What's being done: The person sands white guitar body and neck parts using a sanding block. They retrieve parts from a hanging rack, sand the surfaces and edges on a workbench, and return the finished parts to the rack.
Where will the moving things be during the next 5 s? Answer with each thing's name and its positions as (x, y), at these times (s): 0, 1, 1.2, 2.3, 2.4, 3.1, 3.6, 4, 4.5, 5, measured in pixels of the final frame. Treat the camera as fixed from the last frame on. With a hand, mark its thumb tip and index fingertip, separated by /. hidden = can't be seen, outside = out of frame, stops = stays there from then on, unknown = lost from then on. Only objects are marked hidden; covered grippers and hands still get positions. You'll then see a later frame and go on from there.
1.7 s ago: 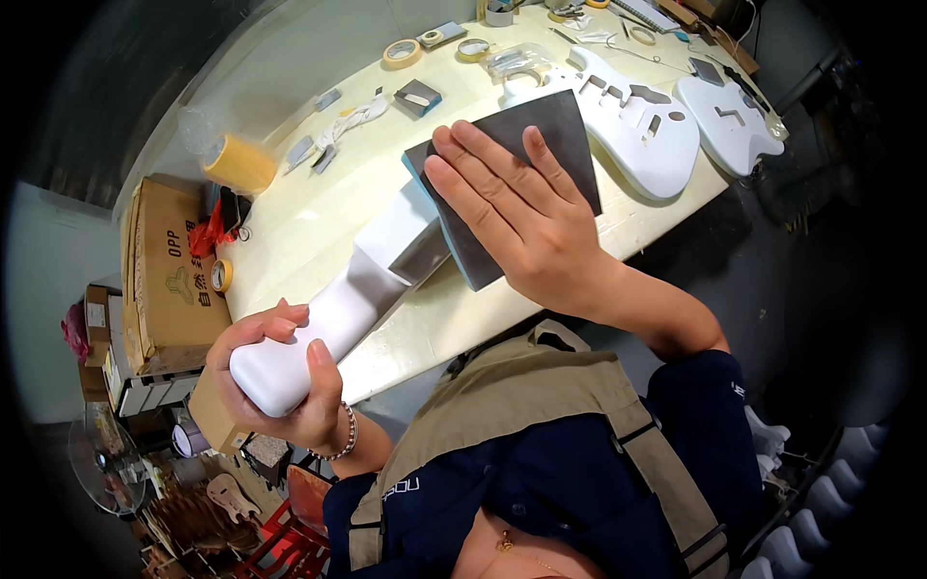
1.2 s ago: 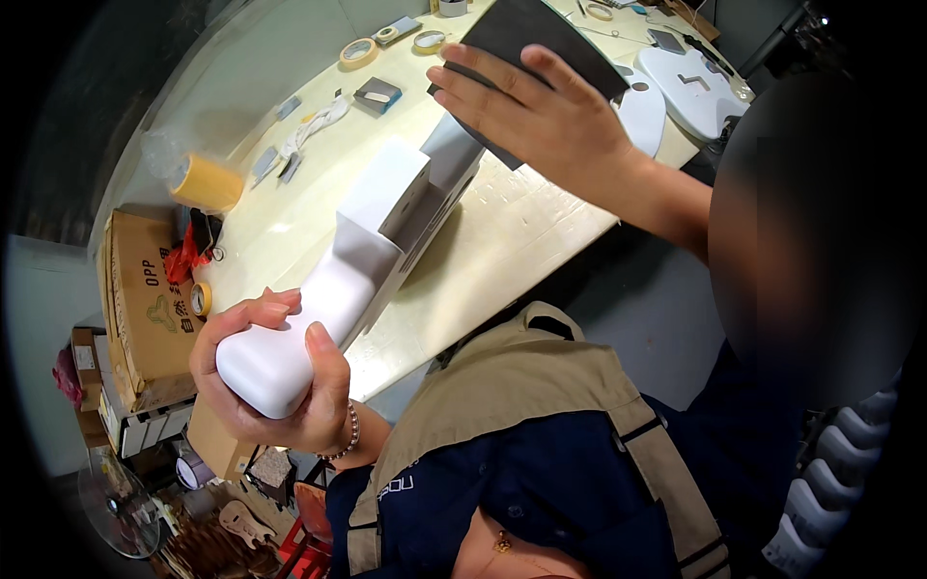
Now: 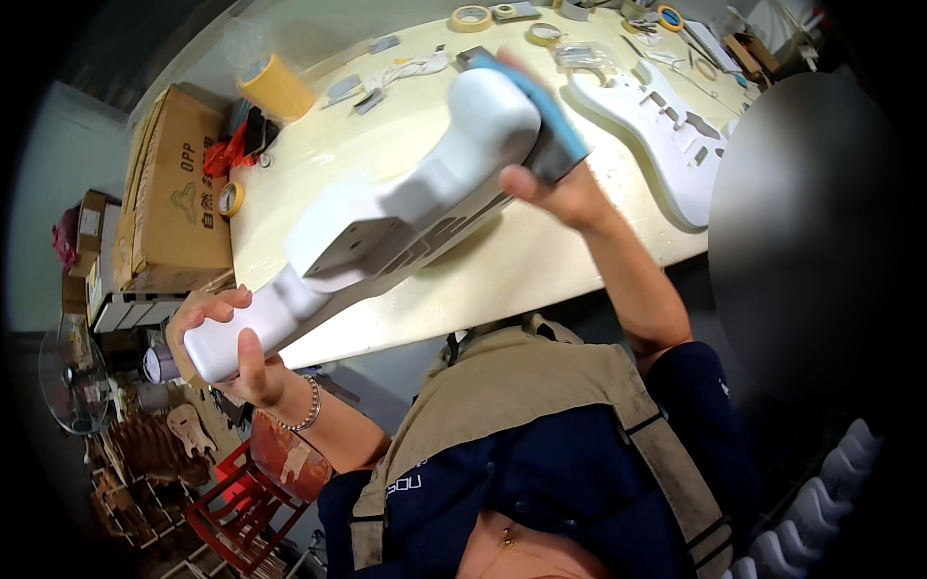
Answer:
white guitar body: (369, 239) (387, 305) (386, 310) (400, 300) (391, 287) (325, 240) (349, 178) (393, 224) (387, 250) (396, 253)
large dark sanding pad with blue foam: (543, 123) (489, 182) (485, 177) (513, 170) (494, 160) (500, 155) stops
small gray sandpaper piece: (368, 101) (368, 101) (368, 101) (368, 101) (368, 101) (354, 117) (533, 122) (490, 194) (447, 171) (438, 167)
left hand: (241, 340)/(194, 308) (457, 315)/(411, 273) (420, 331)/(393, 304) (290, 419)/(227, 370) (282, 417)/(219, 367) (211, 341)/(150, 351) (283, 361)/(205, 252) (401, 437)/(290, 353) (385, 446)/(301, 392) (343, 424)/(313, 399)
right hand: (481, 205)/(483, 85) (525, 198)/(516, 151) (528, 179)/(512, 148) (525, 213)/(518, 159) (510, 212)/(499, 160) (362, 125)/(354, 113) (551, 108)/(521, 116) (484, 227)/(474, 182) (462, 228)/(438, 165) (453, 216)/(432, 164)

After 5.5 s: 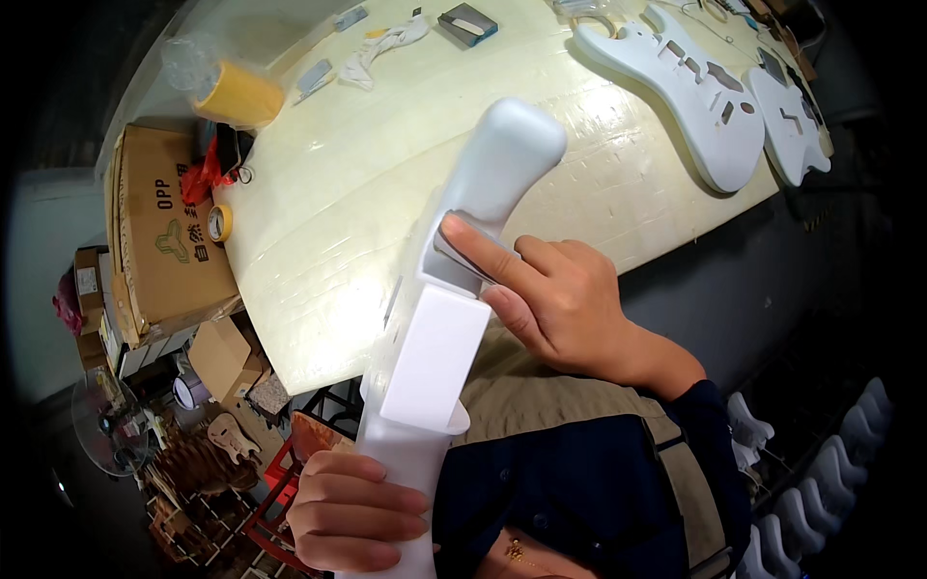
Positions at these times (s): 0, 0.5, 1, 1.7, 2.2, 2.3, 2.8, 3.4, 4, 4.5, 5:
white guitar body: (427, 347) (416, 349) (415, 357) (397, 350) (406, 349) (409, 351) (408, 352) (405, 349) (400, 349) (405, 353) (396, 361)
small gray sandpaper piece: (466, 246) (447, 224) (558, 225) (470, 205) (474, 166) (572, 117) (461, 249) (427, 254) (422, 236) (441, 227) (438, 265)
left hand: (391, 560)/(378, 550) (454, 531)/(366, 541) (374, 557)/(369, 546) (360, 558)/(353, 540) (360, 568)/(361, 544) (372, 559)/(365, 542) (345, 573)/(362, 541) (375, 563)/(362, 542) (342, 559)/(354, 540) stops
right hand: (483, 286)/(452, 223) (472, 282)/(441, 225) (550, 251)/(538, 212) (499, 236)/(448, 214) (520, 206)/(487, 156) (560, 190)/(543, 120) (506, 244)/(485, 230) (483, 266)/(445, 235) (485, 264)/(445, 227) (491, 247)/(450, 209) (492, 255)/(456, 226)

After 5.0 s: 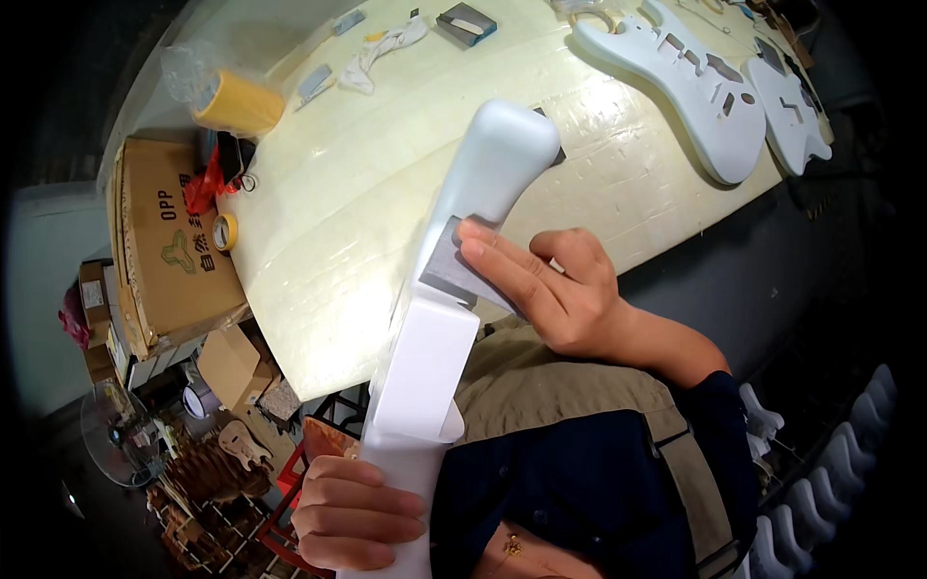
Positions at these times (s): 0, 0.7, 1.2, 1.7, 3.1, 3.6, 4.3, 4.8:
white guitar body: (420, 362) (415, 338) (413, 350) (419, 351) (413, 351) (414, 344) (416, 332) (410, 331)
small gray sandpaper piece: (461, 263) (460, 199) (455, 260) (463, 259) (453, 255) (440, 249) (665, 196) (638, 121)
left hand: (374, 563)/(379, 546) (410, 550)/(372, 534) (355, 564)/(365, 538) (348, 559)/(373, 539) (351, 556)/(369, 539) (352, 554)/(369, 539) (352, 549)/(366, 524) (355, 545)/(367, 524)
right hand: (512, 253)/(479, 224) (513, 208)/(483, 164) (489, 277)/(468, 255) (506, 256)/(477, 234) (482, 277)/(461, 237) (470, 276)/(446, 236) (649, 237)/(647, 135) (559, 150)/(575, 82)

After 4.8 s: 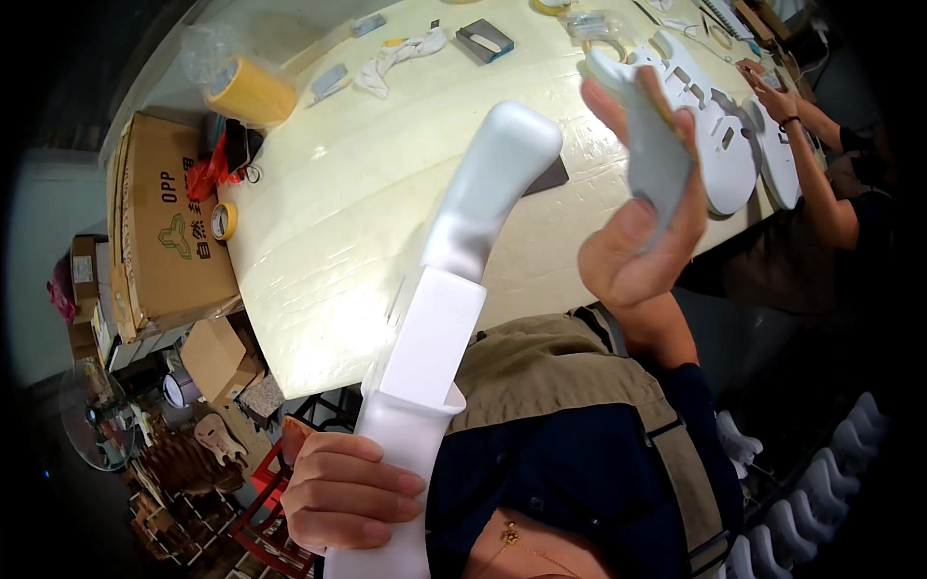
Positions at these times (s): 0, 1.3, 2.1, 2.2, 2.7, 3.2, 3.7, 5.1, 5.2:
white guitar body: (430, 333) (348, 324) (393, 316) (407, 325) (479, 322) (514, 178) (518, 155) (414, 247) (417, 246)
large dark sanding pad with blue foam: (550, 175) (550, 175) (518, 127) (526, 109) (584, 149) (588, 169) stops
small gray sandpaper piece: (656, 156) (518, 109) hidden hidden hidden hidden hidden (523, 109) (523, 109)
left hand: (369, 543)/(376, 522) (378, 547)/(284, 494) (378, 484)/(283, 430) (392, 487)/(301, 436) (463, 525)/(406, 510) (527, 451)/(445, 367) (515, 493)/(397, 374) (292, 464)/(189, 347) (307, 491)/(210, 363)
right hand: (582, 175)/(608, 117) (511, 133)/(514, 84) (515, 179)/(431, 151) (501, 160)/(442, 144) (569, 148)/(548, 114) (520, 148)/(584, 61) (536, 93)/(554, 65) (690, 259)/(685, 263) (701, 249)/(698, 248)

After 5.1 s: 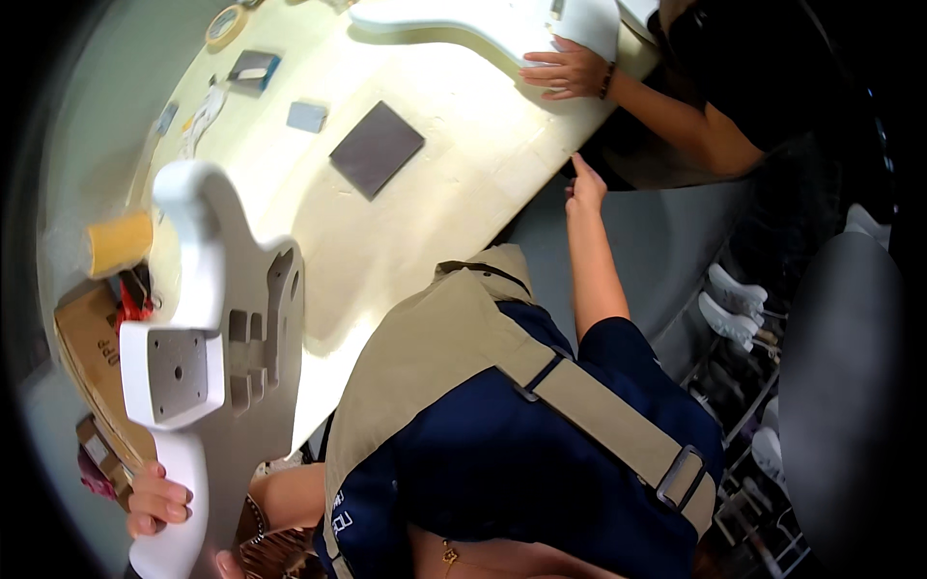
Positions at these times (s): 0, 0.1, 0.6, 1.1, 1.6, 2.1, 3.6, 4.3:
white guitar body: (217, 362) (211, 368) (167, 387) (173, 373) (190, 383) (198, 408) (250, 354) (263, 453)
large dark sanding pad with blue foam: (377, 149) (377, 149) (377, 149) (377, 149) (377, 149) (333, 135) (185, 543) (228, 434)
left hand: (220, 549)/(139, 512) (239, 562)/(146, 518) (259, 550)/(151, 513) (273, 565)/(163, 519) (281, 569)/(186, 536) (228, 560)/(154, 524) (191, 561)/(116, 488) (241, 554)/(219, 538)
right hand: (576, 151)/(573, 157) (578, 138)/(577, 138) (186, 254)/(191, 227) (214, 254)/(211, 230) (183, 120)/(192, 91) (366, 165)/(309, 117) (231, 526)/(114, 476) (262, 445)/(209, 442)

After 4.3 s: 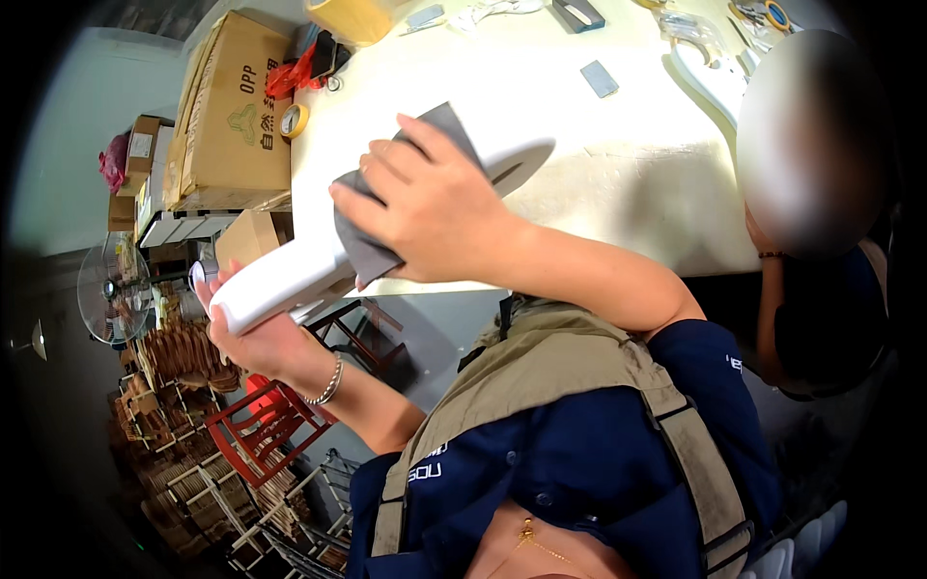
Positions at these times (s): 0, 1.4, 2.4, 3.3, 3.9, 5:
white guitar body: (348, 253) (365, 191) (538, 156) (534, 173) (356, 223) (513, 237)
large dark sanding pad with blue foam: (406, 188) (551, 165) hidden hidden (530, 118) (533, 145)
left hand: (213, 309)/(205, 277) (226, 400)/(197, 352) (385, 254)/(347, 227) (394, 261)/(349, 233) (295, 348)/(284, 327) (437, 309)/(435, 304)
right hand: (386, 238)/(353, 181) (553, 137)/(508, 137) (752, 23)/outside unknown

